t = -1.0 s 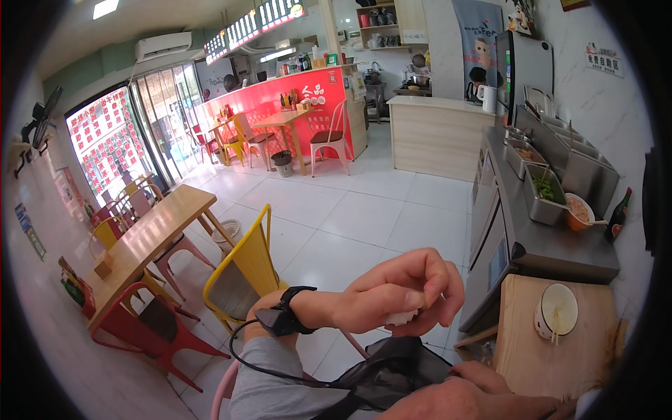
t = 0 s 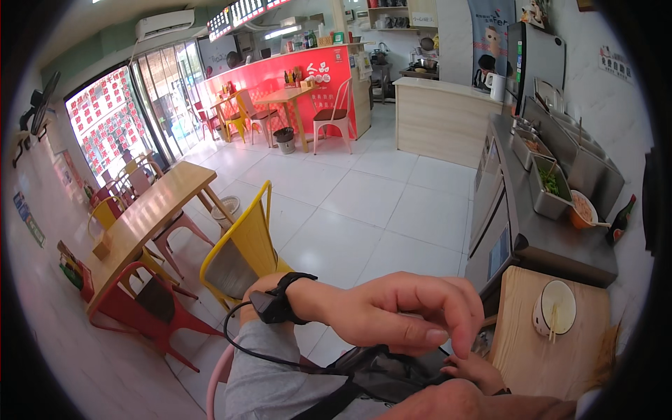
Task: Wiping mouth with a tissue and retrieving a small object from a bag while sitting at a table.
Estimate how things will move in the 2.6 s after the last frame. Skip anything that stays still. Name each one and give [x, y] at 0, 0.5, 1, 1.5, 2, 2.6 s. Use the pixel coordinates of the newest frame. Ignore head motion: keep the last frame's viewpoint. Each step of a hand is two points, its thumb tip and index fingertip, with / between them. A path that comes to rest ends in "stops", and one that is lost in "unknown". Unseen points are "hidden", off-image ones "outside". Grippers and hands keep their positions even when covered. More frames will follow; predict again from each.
left hand: [436, 335]/[455, 352] [431, 351]/[442, 371] [420, 357]/[433, 381] [420, 354]/[428, 379] [417, 354]/[422, 377] [412, 353]/[417, 385]

